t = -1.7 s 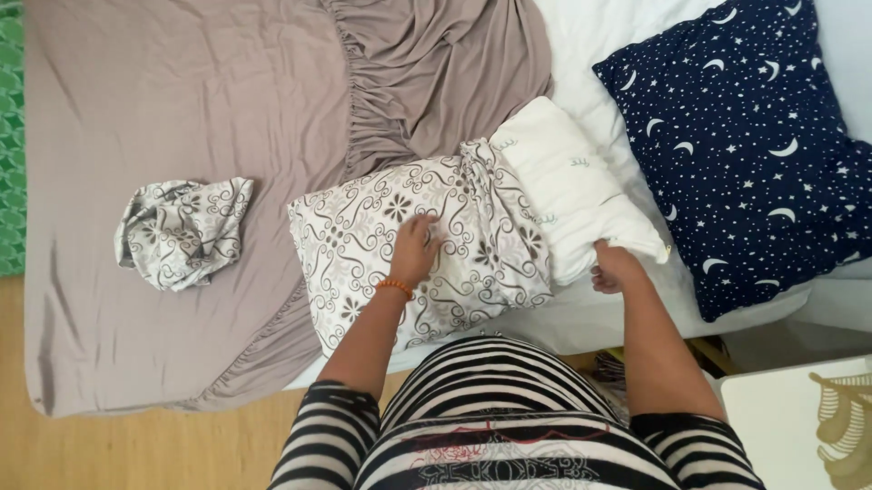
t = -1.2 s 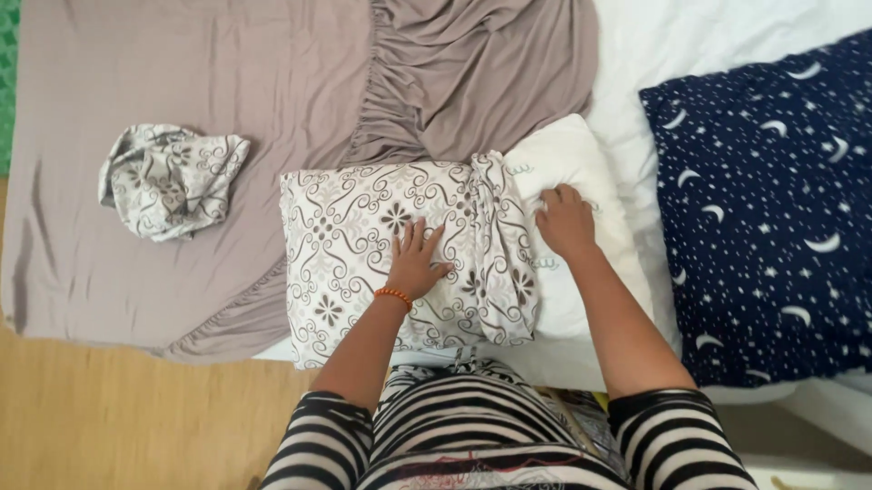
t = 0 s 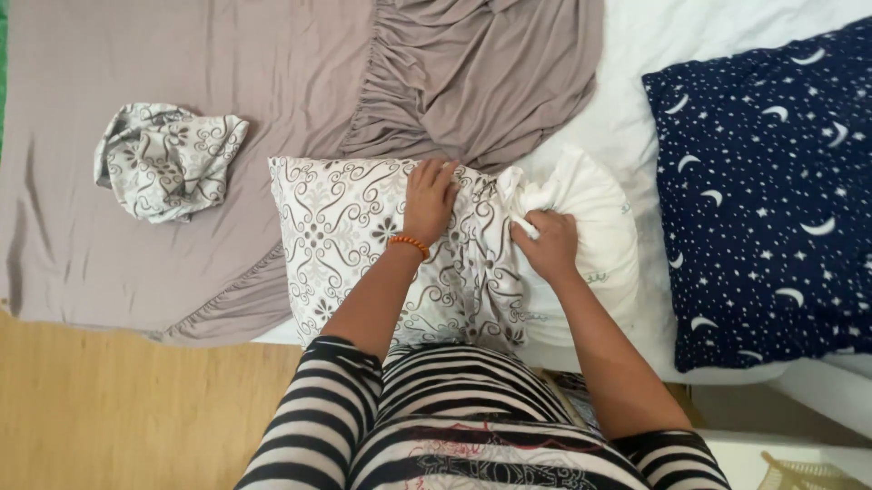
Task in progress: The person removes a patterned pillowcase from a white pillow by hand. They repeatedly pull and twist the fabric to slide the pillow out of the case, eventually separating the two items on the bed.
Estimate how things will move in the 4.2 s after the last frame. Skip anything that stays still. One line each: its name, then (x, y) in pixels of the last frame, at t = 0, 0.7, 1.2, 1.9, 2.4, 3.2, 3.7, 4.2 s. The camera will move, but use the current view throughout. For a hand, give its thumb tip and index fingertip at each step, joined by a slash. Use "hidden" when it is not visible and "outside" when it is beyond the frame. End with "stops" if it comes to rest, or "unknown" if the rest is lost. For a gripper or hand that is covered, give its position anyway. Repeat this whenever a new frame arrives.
white pillow: (579, 245) (575, 266) (572, 262) (574, 259) (571, 268) (549, 266) (542, 269) (532, 265)
swirl-patterned pillowcase: (398, 252) (401, 248) (400, 250) (400, 253) (401, 252) (385, 256) (382, 254) (374, 248)
left hand: (456, 186)/(455, 163) (456, 195)/(454, 194) (467, 212)/(464, 204) (456, 196)/(451, 191) (450, 185)/(445, 189) (366, 191)/(365, 197) (436, 175)/(432, 167) (468, 189)/(472, 187)
right hand: (513, 228)/(526, 230) (514, 242)/(527, 248) (515, 248)/(527, 252) (519, 246)/(532, 254) (525, 245)/(537, 254) (553, 226)/(559, 239) (518, 245)/(524, 250) (510, 256)/(513, 263)

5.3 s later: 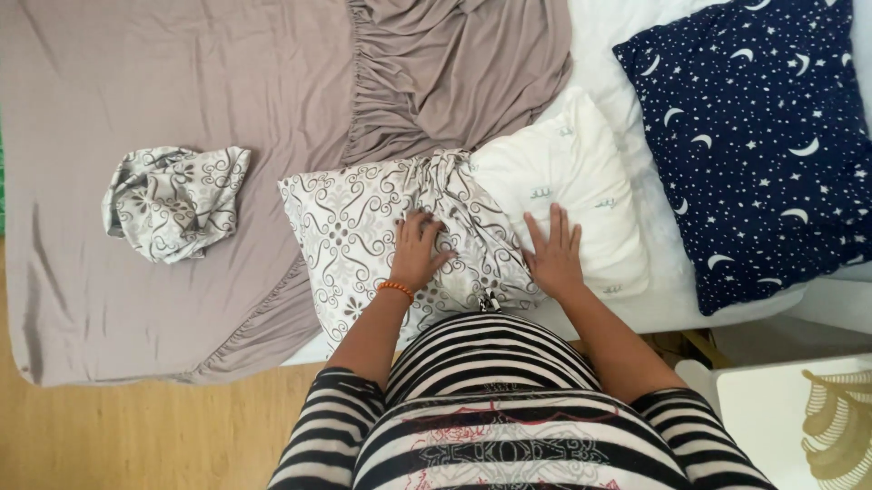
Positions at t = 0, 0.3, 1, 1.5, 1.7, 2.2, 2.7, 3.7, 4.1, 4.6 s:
white pillow: (559, 197) (560, 193) (564, 196) (551, 196) (544, 194) (533, 197) (529, 187) (525, 207) (569, 212) (571, 204)
swirl-patterned pillowcase: (406, 245) (404, 241) (413, 247) (404, 250) (402, 254) (388, 244) (389, 225) (326, 207) (371, 229) (368, 220)
left hand: (450, 250)/(439, 223) (455, 263)/(451, 234) (459, 234)/(454, 233) (451, 252)/(442, 251) (407, 262)/(399, 267) (390, 258)/(380, 260) (397, 274)/(401, 259) (270, 127)/(282, 122) (442, 234)/(427, 211) (438, 199)/(436, 199)
right hand: (522, 250)/(528, 212) (541, 261)/(534, 234) (537, 236)/(542, 234) (526, 227)/(531, 225) (531, 217)/(538, 220) (527, 244)/(531, 232) (518, 265)/(518, 232) (506, 196)/(500, 179) (523, 175)/(537, 173) (505, 174)/(501, 157)

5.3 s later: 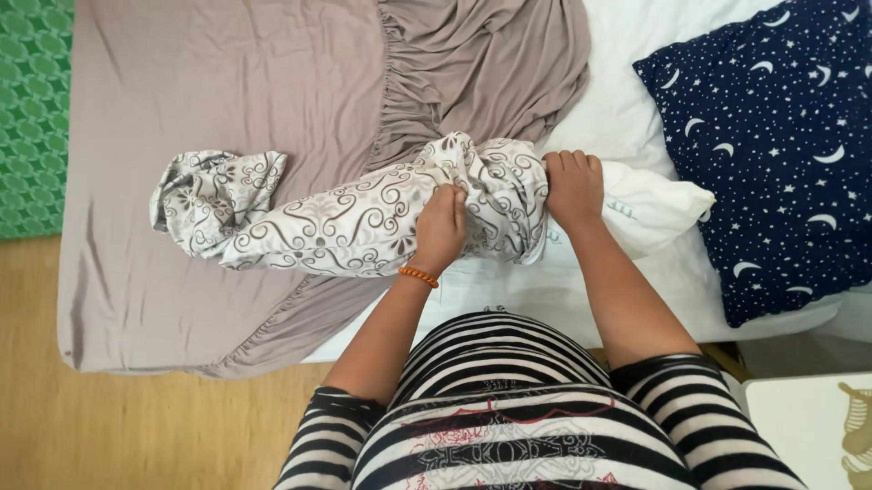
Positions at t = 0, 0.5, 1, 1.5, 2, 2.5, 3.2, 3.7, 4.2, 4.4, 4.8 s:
white pillow: (613, 207) (613, 209) (604, 211) (569, 199) (553, 195) (566, 187) (564, 193) (551, 198) (567, 201) (578, 199) (603, 202)
swirl-patterned pillowcase: (402, 211) (398, 210) (364, 206) (367, 212) (392, 210) (403, 214) (402, 217) (387, 212) (401, 212) (415, 215) (440, 223)
left hand: (463, 194)/(459, 198) (441, 198)/(444, 217) (389, 189)/(391, 211) (388, 112)/(371, 102) (441, 256)/(426, 224) (488, 230)/(473, 222) (462, 240)/(442, 248) (402, 256)/(387, 261) (403, 243)/(395, 247) (387, 242)/(381, 243) (379, 239)/(366, 232)
right hand: (550, 171)/(547, 166) (552, 174)/(554, 164) (567, 156)/(577, 161) (574, 116)/(573, 95) (529, 258)/(538, 218) (546, 262)/(544, 225) (554, 250)/(554, 232) (555, 240)/(556, 235) (559, 235)/(550, 227) (549, 220)/(536, 209) (538, 198)/(535, 171)

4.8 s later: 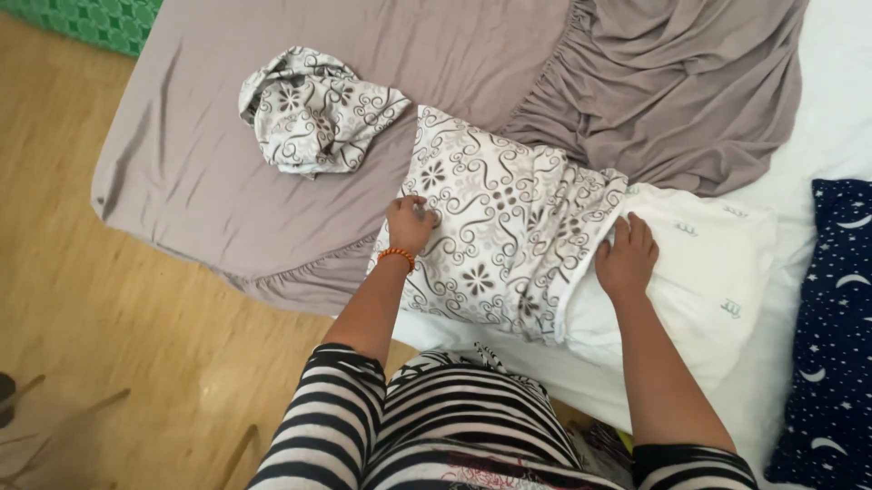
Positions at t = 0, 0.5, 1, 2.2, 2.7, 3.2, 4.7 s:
white pillow: (670, 279) (681, 273) (694, 280) (677, 284) (690, 287) (673, 276) (654, 279)
swirl-patterned pillowcase: (497, 225) (507, 233) (514, 239) (493, 235) (497, 237) (485, 241) (473, 237)
left hand: (432, 214)/(421, 201) (421, 189)/(415, 194) (418, 184)/(427, 196) (419, 166)/(390, 134) (516, 179)/(514, 167) (494, 202)/(487, 208) (534, 201)/(534, 169)
right hand: (605, 244)/(616, 217) (610, 247)/(609, 241) (618, 255)/(617, 261) (604, 274)/(605, 272) (602, 296)/(607, 288) (616, 245)/(630, 213) (590, 255)/(598, 245)

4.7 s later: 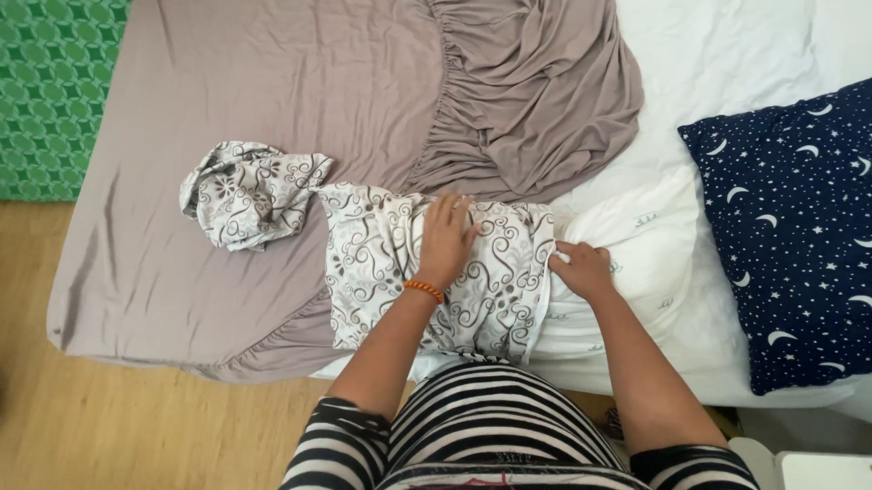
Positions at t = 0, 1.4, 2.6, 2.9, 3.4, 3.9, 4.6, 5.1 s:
white pillow: (616, 265) (607, 276) (629, 206) (636, 187) (630, 206) (624, 216) (618, 223) (605, 221)
swirl-patterned pillowcase: (436, 275) (425, 274) (457, 204) (474, 190) (463, 205) (453, 211) (443, 216) (430, 213)
left hand: (478, 226)/(468, 197) (508, 254)/(499, 230) (466, 192)/(451, 164) (461, 288)/(452, 272) (482, 301)/(480, 287) (528, 310)/(505, 284) (509, 288)/(502, 295) (474, 268)/(483, 268)
right hand: (549, 260)/(554, 249) (517, 275)/(536, 253) (605, 175)/(636, 139) (548, 303)/(566, 272) (537, 295)/(559, 264) (529, 305)/(527, 286) (554, 284)/(547, 291) (575, 260)/(571, 257)

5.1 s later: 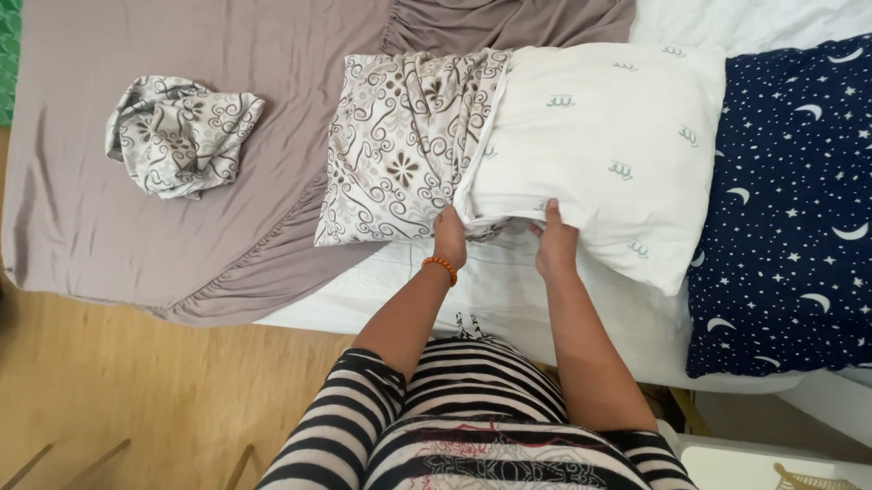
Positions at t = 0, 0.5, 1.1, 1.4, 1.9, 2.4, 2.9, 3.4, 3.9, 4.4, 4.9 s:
white pillow: (593, 157) (608, 141) (590, 149) (584, 141) (593, 136) (606, 142) (614, 146) (598, 151) (580, 162) (582, 151) (605, 142)
swirl-patterned pillowcase: (406, 147) (417, 155) (404, 158) (405, 155) (421, 146) (430, 151) (429, 163) (415, 166) (410, 177) (405, 181) (421, 177)
left hand: (449, 207)/(460, 207) (441, 201)/(447, 211) (398, 226)/(408, 227) (333, 236)/(331, 234) (328, 228)/(343, 228) (334, 216)/(354, 209) (298, 220)/(312, 205) (285, 189)/(305, 204) (322, 202)/(315, 197) (342, 194)/(339, 202) (371, 168)/(356, 173)
right hand: (553, 200)/(552, 196) (608, 183)/(605, 182) (556, 208)/(550, 208) (497, 211)/(493, 220) (497, 196)/(485, 203) (535, 181)/(520, 185) (550, 199)/(541, 206) (529, 229)/(515, 238) (488, 236)/(490, 245) (467, 209)/(478, 177) (486, 204)/(496, 177)

